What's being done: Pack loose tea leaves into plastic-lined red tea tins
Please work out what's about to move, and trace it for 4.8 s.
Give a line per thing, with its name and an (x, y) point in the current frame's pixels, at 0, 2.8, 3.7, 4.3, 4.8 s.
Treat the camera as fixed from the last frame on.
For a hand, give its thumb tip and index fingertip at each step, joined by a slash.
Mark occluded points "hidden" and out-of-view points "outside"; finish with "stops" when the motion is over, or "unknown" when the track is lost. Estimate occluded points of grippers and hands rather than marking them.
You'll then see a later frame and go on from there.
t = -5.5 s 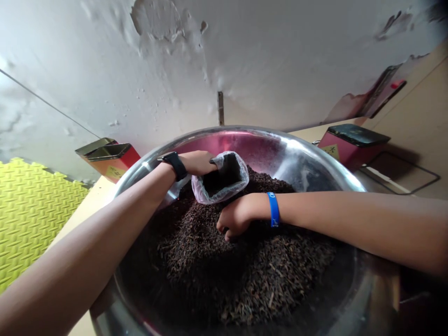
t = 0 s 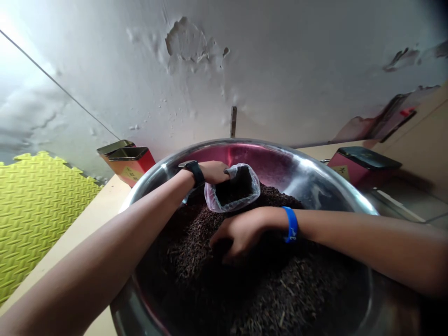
right hand: (231, 266)/(218, 259) (233, 254)/(215, 256) (227, 269)/(227, 263) (225, 266)/(222, 260) (224, 269)/(223, 261)

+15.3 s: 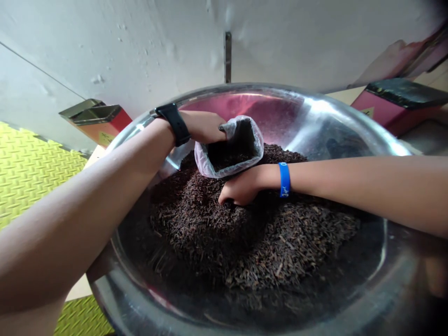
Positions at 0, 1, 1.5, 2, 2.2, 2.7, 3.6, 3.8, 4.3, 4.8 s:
right hand: (237, 201)/(227, 209) (234, 209)/(227, 204) (235, 210)/(229, 203) (234, 210)/(228, 202) (233, 209)/(228, 202) (232, 209)/(228, 203) (223, 203)/(224, 199) (231, 213)/(224, 204) (229, 211)/(218, 218) (209, 159)/(210, 161)

